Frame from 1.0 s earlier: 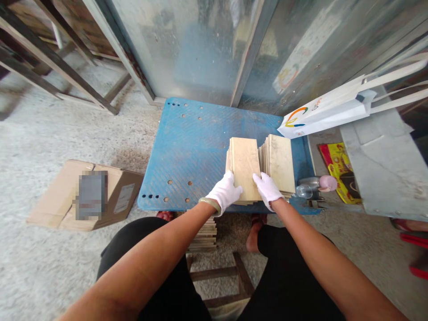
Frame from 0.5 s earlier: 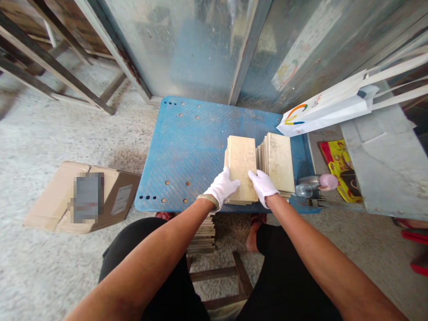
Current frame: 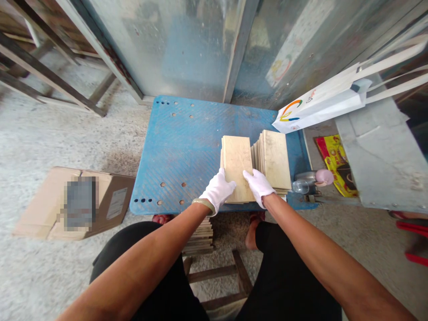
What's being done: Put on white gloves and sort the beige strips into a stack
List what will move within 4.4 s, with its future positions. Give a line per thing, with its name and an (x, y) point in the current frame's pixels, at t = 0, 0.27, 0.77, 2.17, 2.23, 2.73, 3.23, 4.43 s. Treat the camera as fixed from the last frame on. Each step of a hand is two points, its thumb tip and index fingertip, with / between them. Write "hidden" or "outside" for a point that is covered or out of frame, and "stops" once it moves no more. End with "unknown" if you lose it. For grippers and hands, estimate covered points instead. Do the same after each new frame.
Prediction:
bunch of beige wooden strips: (237, 169) (239, 175) (239, 186) (228, 182) (229, 183) (244, 219) (273, 258) (226, 224)
left hand: (235, 185)/(230, 174) (236, 191)/(232, 181) (233, 193)/(226, 187) (231, 167)/(232, 163) (233, 168)/(234, 162) (262, 216)/(258, 192) (286, 297)/(276, 261) (218, 217)/(220, 213)
right hand: (243, 171)/(243, 172) (244, 176)/(243, 180) (246, 187)/(246, 196) (239, 201)/(236, 195) (241, 202)/(237, 196) unknown

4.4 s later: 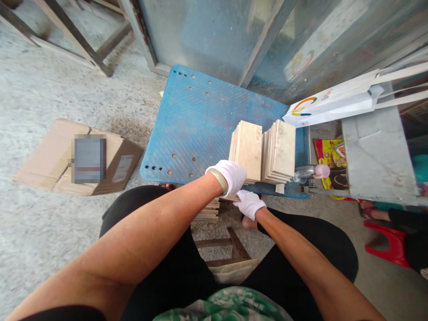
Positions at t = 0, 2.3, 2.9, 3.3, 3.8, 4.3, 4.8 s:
bunch of beige wooden strips: (232, 198) (244, 194) stops
bunch of beige wooden strips: (249, 151) (260, 153) (273, 140) (275, 141) (309, 171) (307, 204) (243, 217)
left hand: (236, 185)/(235, 183) (251, 166)/(249, 164) unknown
right hand: (235, 204)/(236, 196) (263, 161)/(260, 168) (286, 149)/(270, 156) (291, 142)/(289, 137) (325, 166)/(324, 150) unknown

